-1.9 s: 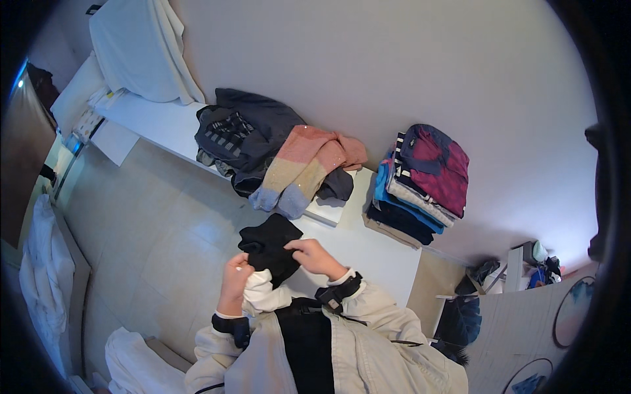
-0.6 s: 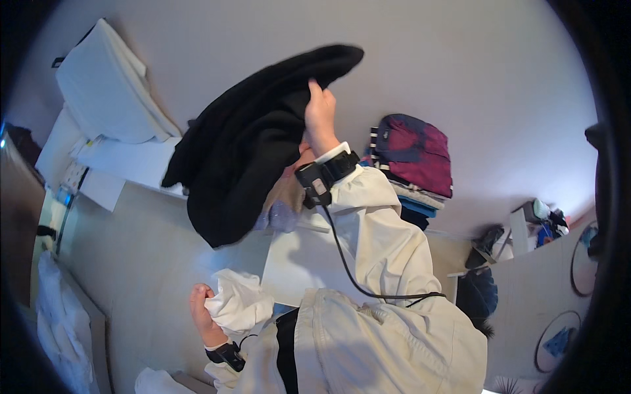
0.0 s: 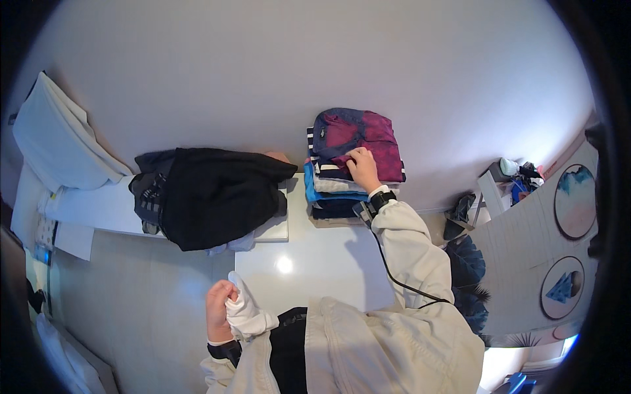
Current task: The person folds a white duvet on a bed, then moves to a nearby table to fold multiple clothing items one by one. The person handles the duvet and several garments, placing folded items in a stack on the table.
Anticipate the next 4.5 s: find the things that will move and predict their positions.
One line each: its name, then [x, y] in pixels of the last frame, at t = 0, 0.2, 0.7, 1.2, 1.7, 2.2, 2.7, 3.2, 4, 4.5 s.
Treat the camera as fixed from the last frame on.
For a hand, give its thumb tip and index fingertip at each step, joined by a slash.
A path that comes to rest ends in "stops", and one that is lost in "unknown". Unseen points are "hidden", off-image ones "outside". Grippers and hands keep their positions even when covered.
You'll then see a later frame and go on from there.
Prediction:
white garment: [246, 312] [245, 307] [274, 305] [237, 305] [258, 337] [227, 305] [228, 303] [256, 344] [230, 306] [228, 301]
maroon polo shirt with navy collar: [359, 143] [360, 143] [317, 196] [287, 275] [280, 286] [273, 306] [279, 307] [277, 304] [284, 307] [278, 304]
left hand: [228, 286]/[234, 291] [227, 282]/[233, 279] [275, 271]/[288, 275] [269, 299]/[271, 283] [263, 305]/[267, 292] [257, 322]/[257, 301] [260, 305]/[265, 305] [250, 307]/[256, 303] [264, 303]/[267, 299] [254, 311]/[260, 305]
right hand: [348, 163]/[348, 154] [350, 166]/[348, 162] [339, 232]/[340, 246] [291, 322]/[292, 321] [283, 339]/[278, 338] [266, 307]/[255, 295] [267, 301]/[264, 296] [278, 270]/[278, 270] [267, 296]/[267, 296] [283, 268]/[279, 263]

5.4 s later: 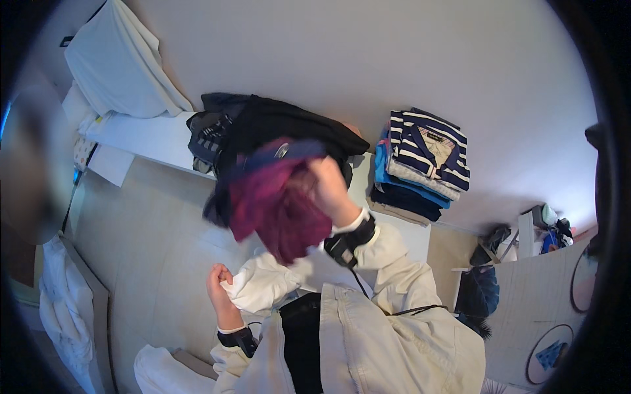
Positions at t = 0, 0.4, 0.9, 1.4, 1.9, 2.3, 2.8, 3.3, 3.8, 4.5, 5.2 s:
white garment: [262, 282] [258, 275] [297, 243] [294, 249] [307, 274] [315, 284] [316, 285] [248, 292] [223, 305] [287, 132] [303, 179]
maroon polo shirt with navy collar: [274, 197] [274, 147] [280, 148] stops
navy and white striped polo shirt: [430, 148] [430, 148] [430, 148] [430, 148] [408, 167] [354, 244] [354, 247] [268, 237] [212, 268] [217, 79] [278, 136]
light checked polo shirt with grey collar: [419, 180] [419, 180] [419, 180] [419, 180] [419, 180] [419, 180] [419, 180] [419, 180] [419, 180] [419, 180] [422, 155]
left hand: [217, 267]/[224, 273] [227, 262]/[231, 270] [288, 242]/[285, 225] [267, 247]/[275, 233] [288, 248]/[285, 247] [337, 250]/[346, 229] [354, 244]/[343, 241] [210, 241]/[227, 238] [161, 269]/[174, 265] [252, 33]/[269, 48] [321, 234]/[323, 237]
right hand: [308, 157]/[293, 147] [315, 175]/[312, 152] [311, 233]/[301, 239] [443, 184]/[445, 170] [433, 175]/[430, 180] [390, 221]/[376, 227] [381, 246]/[373, 252] [374, 234]/[373, 243] [354, 235]/[355, 244] [397, 240]/[394, 247] [435, 151]/[433, 143]

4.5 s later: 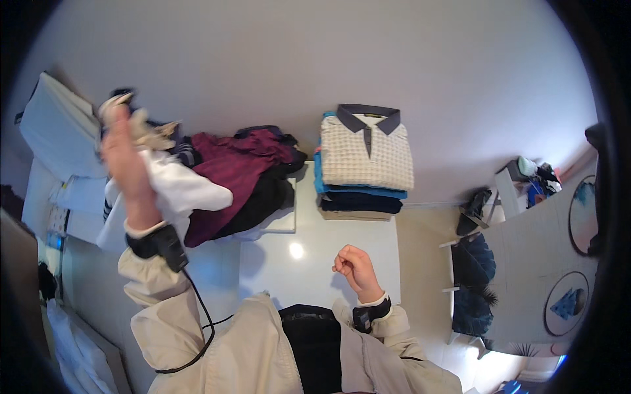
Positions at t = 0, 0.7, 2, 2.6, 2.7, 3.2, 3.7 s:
white garment: [177, 192] [223, 221] [179, 305] [175, 270] [174, 263] [173, 223] [230, 245]
navy and white striped polo shirt: [143, 133] [168, 183] stops
light checked polo shirt with grey collar: [366, 150] [359, 152] [170, 308] [136, 308] [192, 280] [199, 175] [246, 184]
turquoise buttoned jacket: [361, 190] [361, 190] [361, 190] [361, 190] [361, 190] [361, 190] [372, 146]
left hand: [118, 113]/[139, 118] [250, 273]/[257, 272] [205, 351]/[216, 357] [234, 305]/[236, 303] [230, 294]/[232, 291] [121, 189]/[128, 179] [232, 203]/[231, 196]
right hand: [344, 252]/[342, 260] [374, 142]/[371, 133] [176, 273]/[175, 272] [148, 289]/[154, 286] [157, 279]/[163, 277] [291, 112]/[289, 110] [369, 159]/[371, 156]

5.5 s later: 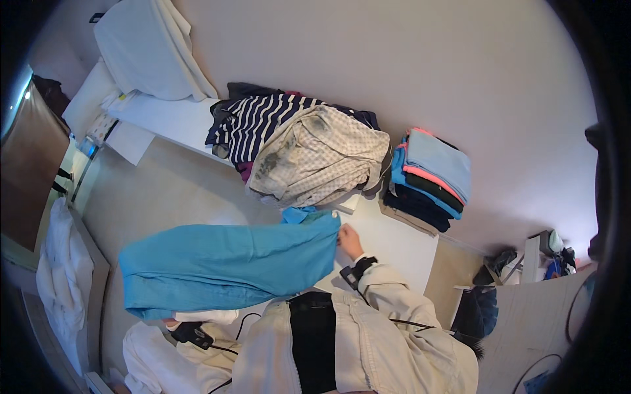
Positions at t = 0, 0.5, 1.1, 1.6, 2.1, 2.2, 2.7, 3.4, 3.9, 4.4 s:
white garment: [209, 316] [268, 281] [342, 273] [327, 273] [339, 268] [342, 270] [340, 275] [304, 261] [326, 267] [329, 264]
turquoise buttoned jacket: [232, 264] [371, 220] [380, 245] [367, 243] [376, 243] [380, 242] [394, 235] [369, 204] [360, 242] [363, 239]
left hand: [181, 277]/[178, 263] [269, 243]/[278, 224] [372, 255]/[381, 246] [357, 253]/[361, 245] [373, 242]/[380, 234] [378, 242]/[385, 236] [370, 243]/[369, 241] [265, 184]/[283, 183] [321, 206]/[329, 207] [319, 198]/[320, 210]
right hand: [337, 232]/[336, 234] [423, 208]/[418, 215] [410, 246]/[410, 242] [383, 239]/[385, 248] [377, 240]/[381, 245] [378, 242]/[382, 248] [436, 210]/[441, 202] [454, 213]/[452, 204] [345, 233]/[342, 234] [368, 227]/[366, 233]

